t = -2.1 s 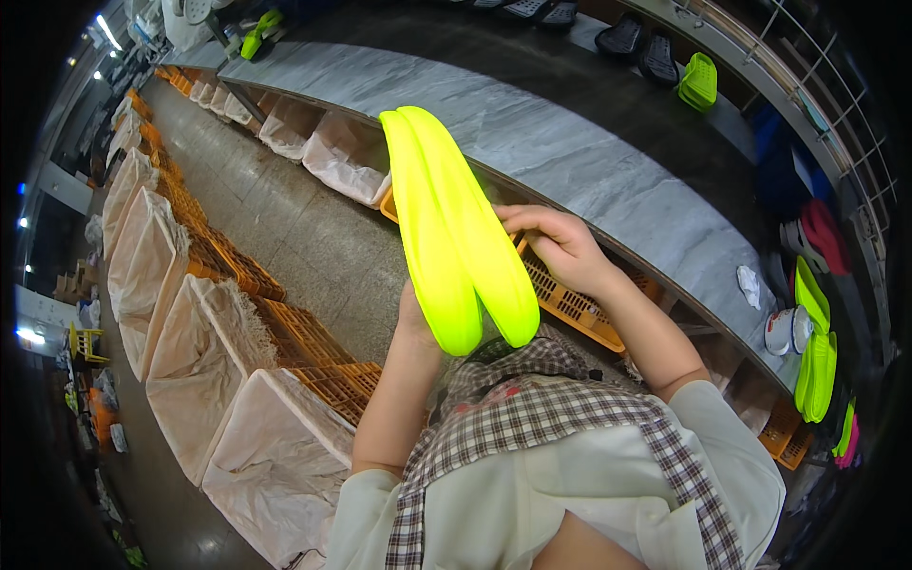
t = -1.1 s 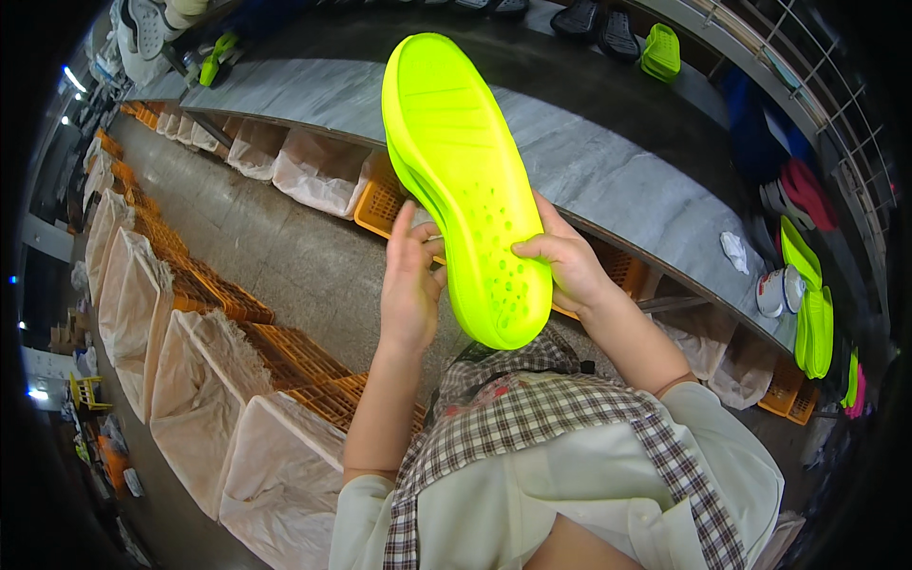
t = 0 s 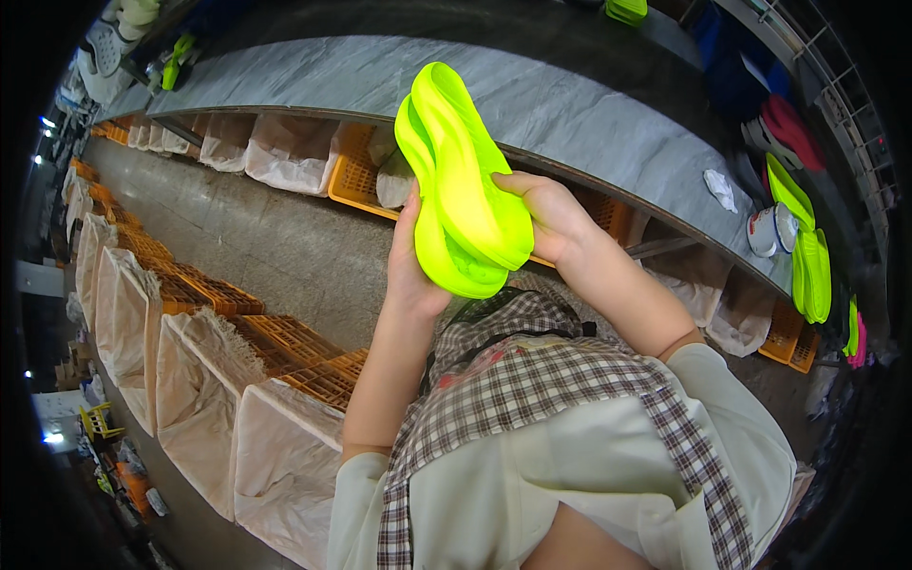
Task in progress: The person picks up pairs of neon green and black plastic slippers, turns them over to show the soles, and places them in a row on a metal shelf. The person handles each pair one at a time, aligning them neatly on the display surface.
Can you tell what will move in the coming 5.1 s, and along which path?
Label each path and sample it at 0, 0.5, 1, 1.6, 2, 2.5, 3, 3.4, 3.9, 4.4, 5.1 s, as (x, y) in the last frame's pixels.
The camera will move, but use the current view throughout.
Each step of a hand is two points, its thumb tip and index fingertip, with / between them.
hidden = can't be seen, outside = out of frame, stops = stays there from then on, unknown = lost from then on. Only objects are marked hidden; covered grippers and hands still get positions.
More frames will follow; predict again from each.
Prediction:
neon green slipper sole: (472, 168) (652, 131) (689, 158) stops
neon green slipper sole: (436, 221) (439, 191) (453, 166) (387, 178) (359, 180) (334, 175) (322, 164) (322, 168) (329, 164) (615, 135) (792, 188)
dark red pen: hidden hidden hidden hidden hidden (493, 211) (438, 223) (412, 280) (484, 187) (705, 186) (793, 198)
left hand: (412, 191)/(447, 167) (401, 201)/(437, 184) (411, 185)/(450, 164) (354, 197)/(386, 161) (331, 205)/(349, 160) (311, 212)/(328, 162) (308, 225)/(337, 155) (311, 234)/(324, 165) (325, 239)/(333, 173) (497, 182)/(496, 143) (521, 289)/(529, 283)
right hand: (494, 172)/(466, 176) (675, 150)/(671, 141) (691, 173)/(690, 168) (509, 309)/(521, 305) (498, 299)/(495, 300) (510, 225)/(517, 227) (453, 271)/(453, 253) (439, 307)/(450, 296) (487, 215)/(480, 210) (631, 229)/(624, 202) (791, 174)/(786, 191)

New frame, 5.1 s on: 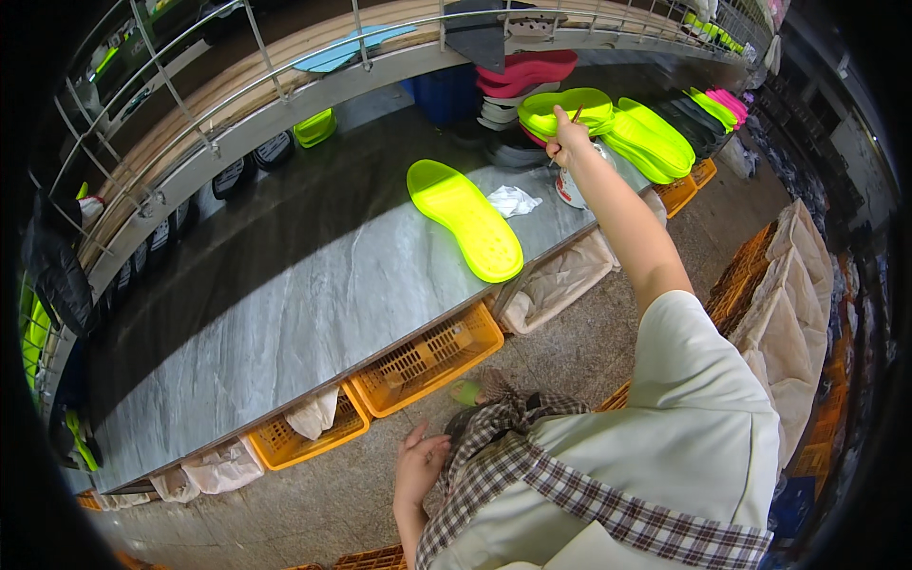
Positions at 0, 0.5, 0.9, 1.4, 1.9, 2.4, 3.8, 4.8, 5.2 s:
dark red pen: (574, 120) (559, 143) hidden hidden hidden hidden hidden hidden hidden
neon green slipper sole: (314, 124) (314, 124) (314, 124) (314, 124) hidden hidden (281, 466) (290, 462) (248, 472)
neon green slipper sole: (316, 137) (316, 137) (316, 137) (316, 137) hidden hidden (298, 510) (303, 506) (278, 521)
left hand: (445, 447)/(446, 436) (452, 458)/(453, 446) (414, 457)/(417, 443) (395, 453)/(399, 443) (405, 467)/(396, 461) (436, 481)/(425, 480) (261, 529)/(255, 492) (268, 522)/(268, 488) (266, 538)/(242, 517)
right hand: (554, 106)/(564, 120) (555, 141)/(542, 152) (420, 438)/(421, 432) (431, 455)/(426, 452) (333, 150)/(338, 140) (330, 114)/(329, 116) (297, 525)/(268, 498) (287, 506)/(272, 490) (294, 534)/(261, 490)

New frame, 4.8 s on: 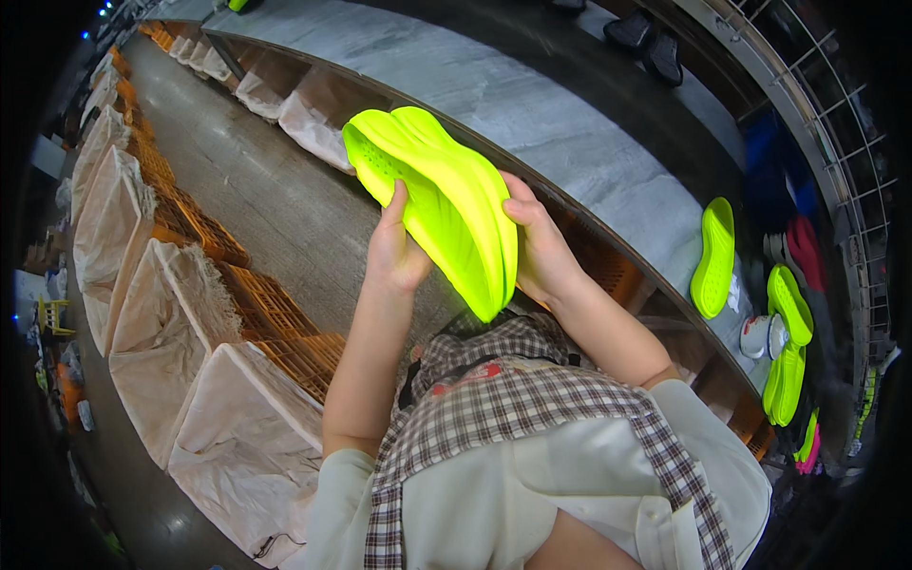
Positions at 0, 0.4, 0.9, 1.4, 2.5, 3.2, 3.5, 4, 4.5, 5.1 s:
neon green slipper sole: (467, 185) (442, 137) (457, 131) (499, 153) (471, 196) (464, 185) (469, 179) (491, 153) (505, 160) (505, 160)
neon green slipper sole: (426, 214) (402, 186) (413, 202) (454, 214) (414, 218) (410, 207) (412, 203) (425, 197) (433, 205) (429, 212)
left hand: (393, 180)/(430, 169) (389, 181)/(384, 147) (408, 215)/(399, 166) (419, 230)/(415, 171) (419, 228)/(361, 176) (425, 238)/(389, 179) (428, 243)/(395, 188) (440, 253)/(397, 199) (439, 259)/(398, 211) (442, 260)/(399, 216)
right hand: (504, 195)/(476, 173) (463, 213)/(460, 160) (455, 262)/(463, 161) (455, 273)/(464, 180) (518, 214)/(479, 195) (508, 250)/(481, 206) (505, 249)/(482, 206) stops

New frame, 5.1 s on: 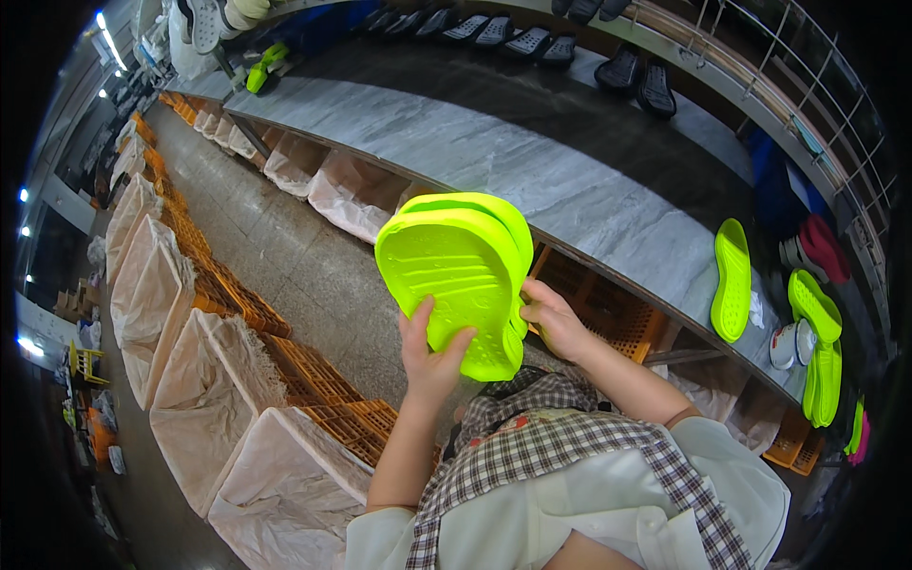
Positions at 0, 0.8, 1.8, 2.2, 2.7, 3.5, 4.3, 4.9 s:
neon green slipper sole: (510, 235) (415, 297) (688, 262) (696, 267) stops
neon green slipper sole: (450, 289) (385, 307) (487, 263) (549, 260) (670, 259) (712, 263) stops
black slipper sole: (656, 85) (656, 85) (656, 85) (656, 85) (656, 85) (656, 85) (674, 106) (524, 111)
black slipper sole: (654, 101) (654, 101) (654, 101) (654, 101) (654, 101) (654, 101) (670, 118) (513, 124)
left hand: (468, 329)/(425, 294) (427, 298)/(453, 274) (489, 247)/(519, 227) (548, 279)/(536, 232) (575, 274)/(565, 238) (429, 322)/(431, 317) (427, 312)/(427, 312) (425, 220)/(424, 205)
right hand: (519, 310)/(499, 278) (486, 370)/(486, 290) (703, 308)/(680, 286) (699, 314)/(675, 305) (683, 309)/(688, 289) (713, 212)/(710, 222) (688, 125)/(689, 130) (573, 179)/(571, 172)

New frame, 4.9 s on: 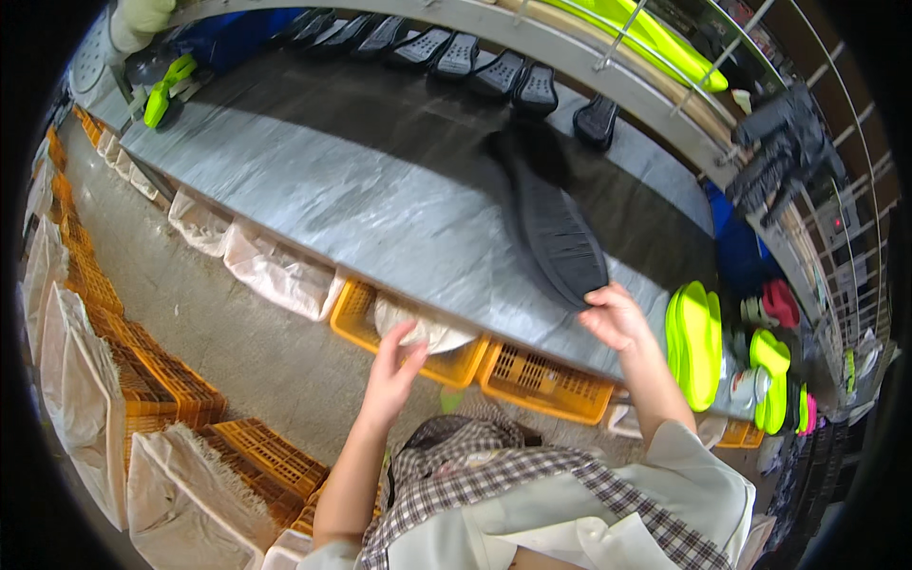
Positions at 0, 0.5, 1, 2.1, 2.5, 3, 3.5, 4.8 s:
black slipper sole: (553, 218) (275, 336) (265, 377) (308, 365) (319, 358) (350, 356) (378, 417) (317, 420)
black slipper sole: (530, 228) (251, 368) (246, 404) (269, 403) (293, 412) (331, 416) (328, 436) (278, 444)
left hand: (421, 355)/(408, 324) (253, 351)/(270, 318) (246, 362)/(270, 340) (308, 403)/(294, 366) (328, 416)/(304, 373) (345, 416)/(303, 352) (319, 410)/(328, 372) (301, 407)/(300, 373)
right hand: (591, 295)/(582, 278) (382, 450)/(374, 375) (359, 500)/(320, 413) (344, 464)/(333, 372) (360, 470)/(340, 382) (369, 461)/(352, 378) (381, 399)/(353, 373) (381, 486)/(345, 435)

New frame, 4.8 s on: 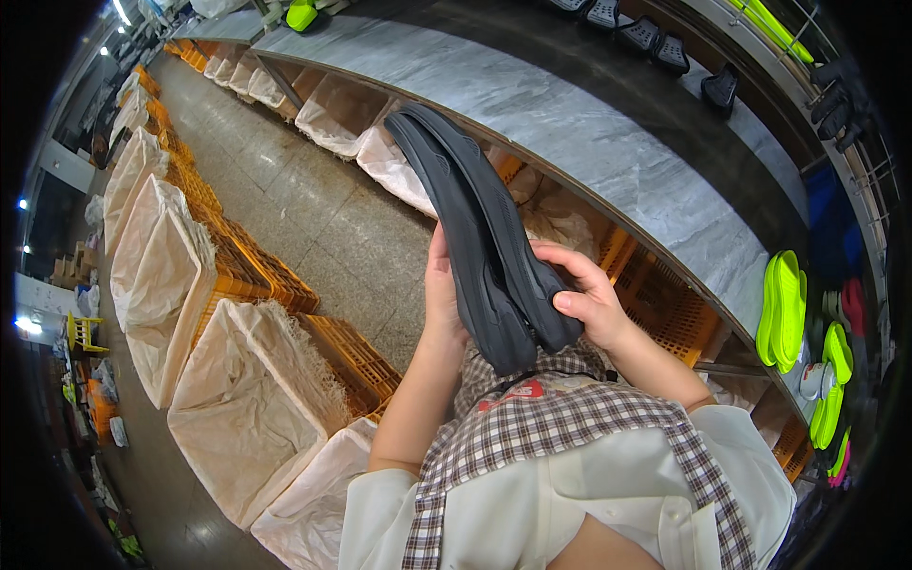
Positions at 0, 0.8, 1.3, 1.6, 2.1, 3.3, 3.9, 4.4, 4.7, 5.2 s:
black slipper sole: (504, 232) (529, 205) (531, 204) (501, 243) (473, 239) (603, 237) (645, 235) (635, 259) (721, 249) (728, 264)
black slipper sole: (459, 248) (408, 253) (410, 252) (451, 258) (426, 240) (637, 234) (675, 231) (666, 244) (738, 247) (743, 258)
left hand: (472, 238)/(471, 215) (416, 240)/(455, 204) (424, 236)/(457, 205) (475, 239)/(507, 211) (465, 239)/(518, 226) (599, 205)/(613, 202) (608, 246)/(611, 235) (613, 273)/(621, 261) (590, 266)/(598, 258) (582, 259)/(587, 256)
right hand: (557, 300)/(530, 250) (607, 233)/(552, 220) (611, 236)/(550, 224) (563, 284)/(522, 248) (560, 293)/(515, 259) (669, 268)/(673, 228) (709, 262)/(703, 224) (711, 265)/(694, 220) (761, 257)/(758, 236) (768, 258)/(770, 263)

